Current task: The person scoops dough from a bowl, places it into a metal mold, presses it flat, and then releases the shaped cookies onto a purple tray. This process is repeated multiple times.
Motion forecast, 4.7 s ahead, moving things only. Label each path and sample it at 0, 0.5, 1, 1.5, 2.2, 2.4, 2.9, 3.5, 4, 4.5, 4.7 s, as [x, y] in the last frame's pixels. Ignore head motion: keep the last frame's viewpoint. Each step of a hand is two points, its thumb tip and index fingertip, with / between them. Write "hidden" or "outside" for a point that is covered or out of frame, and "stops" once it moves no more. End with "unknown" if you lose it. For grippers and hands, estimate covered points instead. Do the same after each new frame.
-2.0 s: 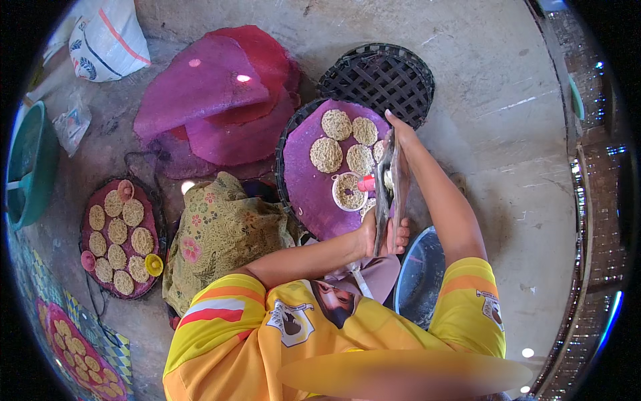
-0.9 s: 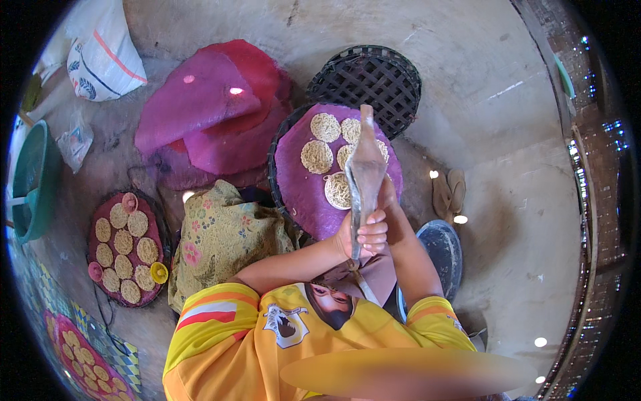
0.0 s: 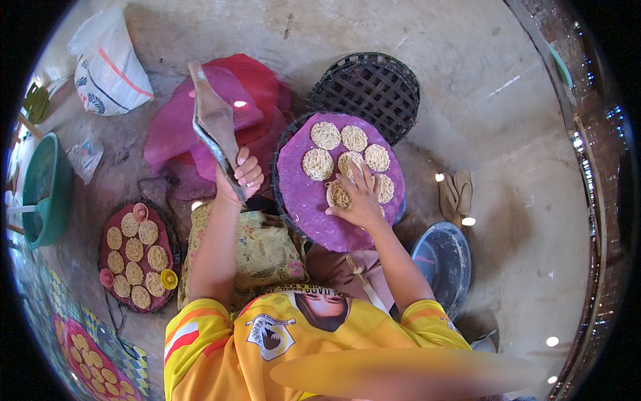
metal press mold with red can barrel: [207, 138] [211, 138] [213, 137] [213, 136] [213, 135] [212, 136] [213, 134] [319, 164] [391, 245] [357, 217] [362, 235]
wooden press handle with white plunger: [215, 118] [220, 118] [223, 119] [226, 120] [227, 120] [226, 120] [227, 120] [343, 156] [398, 262] [382, 200] [383, 209]
white plastic ring: [342, 194] [342, 194] [342, 194] [343, 196] [344, 196] [346, 197] [315, 199] [306, 195] stops
left hand: [232, 152]/[237, 163] [234, 151]/[242, 165] [235, 152]/[243, 166] [237, 153]/[245, 167] [237, 153]/[245, 167] [237, 153]/[245, 167] [237, 153]/[245, 168] [314, 192]/[322, 224] [378, 254]/[389, 238] [367, 212]/[379, 189] [367, 234]/[384, 210]
right hand: [329, 211]/[340, 177] [329, 189]/[332, 184] [334, 213]/[337, 188] [339, 220]/[358, 180] [338, 219]/[361, 178] [340, 219]/[366, 178] [310, 223]/[332, 177] [415, 197]/[397, 173] [436, 228]/[424, 216] [397, 238]/[412, 217] [382, 252]/[402, 231]

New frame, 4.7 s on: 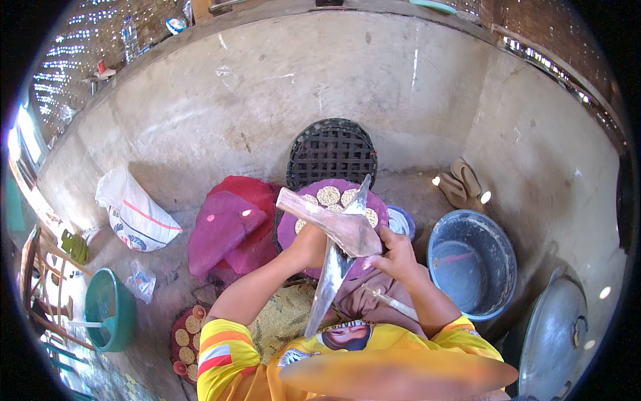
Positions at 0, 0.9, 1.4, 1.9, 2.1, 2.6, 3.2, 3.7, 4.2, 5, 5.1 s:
metal press mold with red can barrel: [339, 256] [359, 221] [371, 217] [361, 218] [348, 193] [366, 162] [422, 211] [422, 213] [421, 216] [414, 220] [414, 219]
wooden press handle with white plunger: [348, 231] [426, 248] [399, 267] [390, 269] [384, 251] [412, 210] [451, 237] [450, 237] stops
flat wooden spatula stick: [395, 304] [395, 304] [395, 304] [395, 304] [401, 308] [397, 311] [416, 308] stops
lump of pale dough: hidden [444, 288] [444, 288] [444, 288] [444, 288] [444, 288] [444, 288] [441, 279] stops
left hand: [341, 253]/[346, 231] [373, 225]/[371, 213] [400, 221]/[399, 214] [387, 220]/[387, 213] [370, 195]/[371, 190] [369, 176]/[382, 160] [428, 229]/[435, 214] [429, 233]/[434, 218] [429, 235]/[434, 220] stops
right hand: [363, 261]/[378, 239] [437, 262]/[420, 281] [426, 296]/[424, 272] [423, 304]/[423, 272] [413, 313]/[418, 296] [402, 319]/[404, 313] [439, 304]/[441, 293] [433, 301]/[430, 281] [428, 293]/[425, 279] [437, 282]/[435, 274] [433, 284]/[430, 274]

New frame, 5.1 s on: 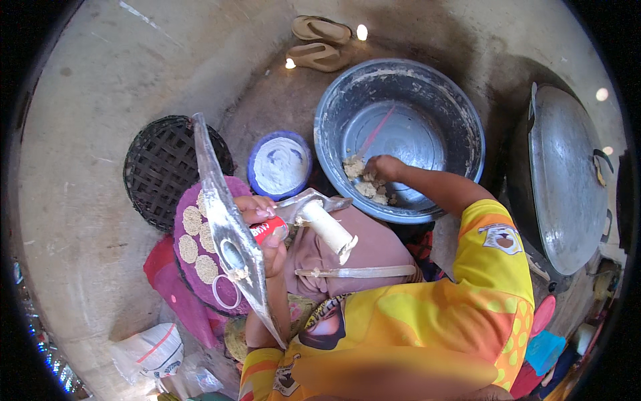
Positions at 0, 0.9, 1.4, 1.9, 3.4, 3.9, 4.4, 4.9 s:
metal press mold with red can barrel: [232, 248] [291, 212] [168, 283] [171, 331] [221, 317] [215, 313] [195, 322] [190, 310]
wooden press handle with white plunger: [309, 210] [267, 256] [243, 282] [207, 352] [247, 350] [238, 345] [236, 342] [228, 341]
flat wooden spatula stick: [358, 272] [358, 272] [348, 274] [281, 284] [220, 326] [228, 327] [194, 313] [230, 297]
lump of pale dough: [370, 180] outside [136, 306] [151, 337] [202, 340] [199, 332] [180, 345] [175, 364]
left hand: [281, 236]/[261, 214] [281, 190]/[285, 162] [215, 266]/[176, 229] [184, 319]/[156, 303] [192, 310]/[200, 295] [187, 310]/[191, 294] [172, 316]/[169, 301] [179, 300]/[177, 286]
right hand: [377, 172]/[366, 164] [323, 263]/[270, 221] [360, 279]/[360, 264] [313, 281]/[306, 272] [222, 348]/[216, 341] [223, 349]/[215, 341] [211, 312]/[200, 305] [235, 302]/[229, 291]

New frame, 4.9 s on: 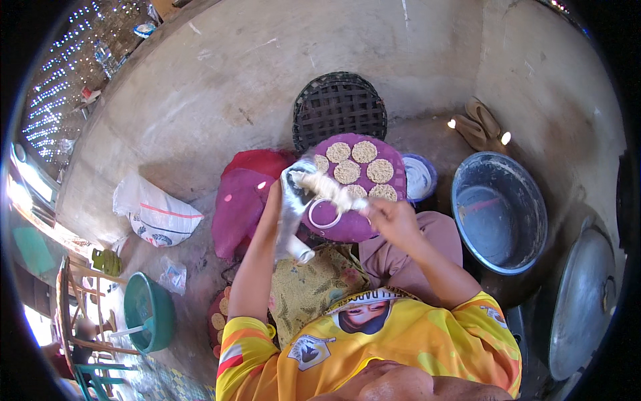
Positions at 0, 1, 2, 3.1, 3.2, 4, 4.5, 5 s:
metal press mold with red can barrel: [294, 195] [311, 189] [284, 236] [342, 217] [342, 215] [343, 201] [330, 207] [344, 195]
wooden press handle with white plunger: [293, 246] [357, 242] [376, 202] [358, 242] [359, 239] [354, 177] [339, 184] [351, 174]
flat wooden spatula stick: [361, 205] [444, 263] stops
lump of pale dough: [319, 185] hidden [285, 237] hidden hidden hidden hidden hidden
left hand: [298, 180]/[305, 171] [303, 209]/[326, 205] [283, 232]/[281, 219] [345, 233]/[347, 223] [343, 226]/[340, 212] [348, 212]/[374, 203] [332, 217]/[358, 208] [351, 203]/[367, 203]
right hand: [363, 210]/[362, 201] [391, 232]/[378, 233] [367, 194]/[368, 173] [346, 193]/[337, 145] [347, 186]/[339, 135] [327, 152]/[329, 154] [297, 151]/[320, 167] [309, 139]/[327, 152]

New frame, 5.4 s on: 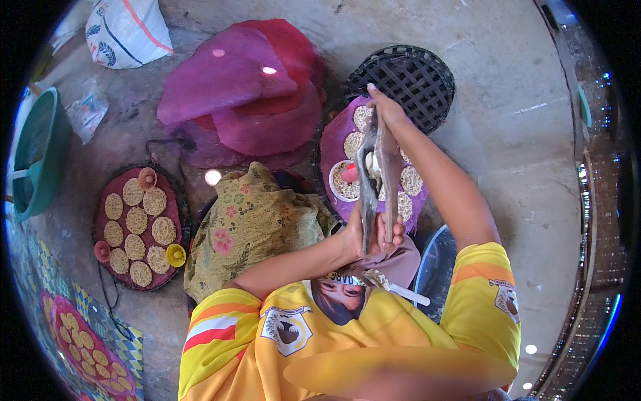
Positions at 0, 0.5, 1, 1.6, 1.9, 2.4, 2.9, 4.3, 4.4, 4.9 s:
metal press mold with red can barrel: [366, 172] [376, 179] [427, 200] [442, 216] [443, 230] [416, 229] [394, 224] [398, 217] [397, 217] [425, 237]
wooden press handle with white plunger: [389, 166] [397, 163] [459, 211] [462, 239] [463, 250] [440, 237] [414, 216] [416, 204] [417, 203] [445, 234]
white plastic ring: [348, 180] [348, 180] [347, 180] [352, 181] [376, 212] stops
left hand: [373, 193]/[399, 219] [382, 191]/[397, 217] [420, 232]/[437, 277] [419, 233]/[447, 283] [421, 241]/[444, 294] [412, 252]/[434, 286] [413, 248]/[416, 257] [411, 249]/[401, 261] [410, 247]/[399, 261] [421, 265]/[408, 294]
right hand: [370, 87]/[368, 109] [395, 82]/[396, 98] [341, 202]/[371, 163] [341, 202]/[378, 160] [363, 230]/[391, 197] [453, 207]/[430, 186] [395, 160]/[398, 161] [417, 197]/[397, 196] [410, 203]/[394, 202] [465, 219]/[441, 201]

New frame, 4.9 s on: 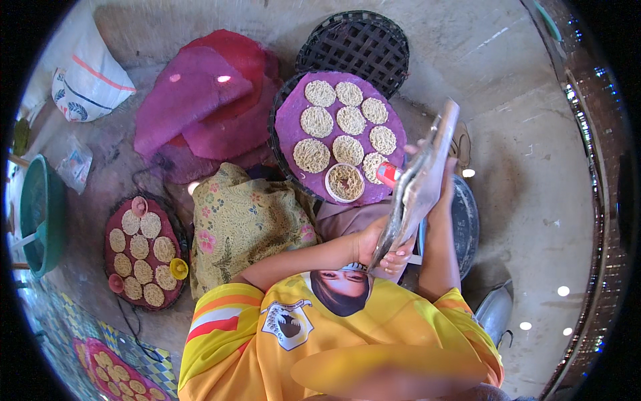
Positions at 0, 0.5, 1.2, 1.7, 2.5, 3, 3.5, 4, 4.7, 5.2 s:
metal press mold with red can barrel: [404, 190] [404, 205] [388, 205] [398, 172] [409, 153] [407, 170] [405, 178] [403, 183] [415, 170] [395, 168]
wooden press handle with white plunger: [426, 182] [420, 214] [413, 190] [455, 201] [395, 230] [387, 245] [385, 251] [383, 253] [398, 247] [384, 243]
flat wooden spatula stick: [411, 259] [411, 259] [411, 259] [411, 259] [411, 259] [421, 265] [424, 266] [428, 267] [422, 265] [422, 265]
left hand: [405, 221]/[397, 254] [392, 211]/[404, 198] [393, 203]/[408, 176] [407, 183]/[405, 165] [430, 176]/[430, 171] [425, 194]/[425, 186] [423, 202]/[422, 195] [420, 205]/[421, 200] [431, 189]/[432, 179] [419, 190]/[419, 180]
right hand: [446, 162]/[417, 151] [443, 180]/[435, 171] [409, 242]/[429, 212] [454, 218]/[430, 225] [420, 250]/[423, 237] [412, 272]/[426, 267] [408, 280]/[422, 277] [403, 284]/[417, 282] [427, 301]/[407, 288] [426, 294]/[418, 284]

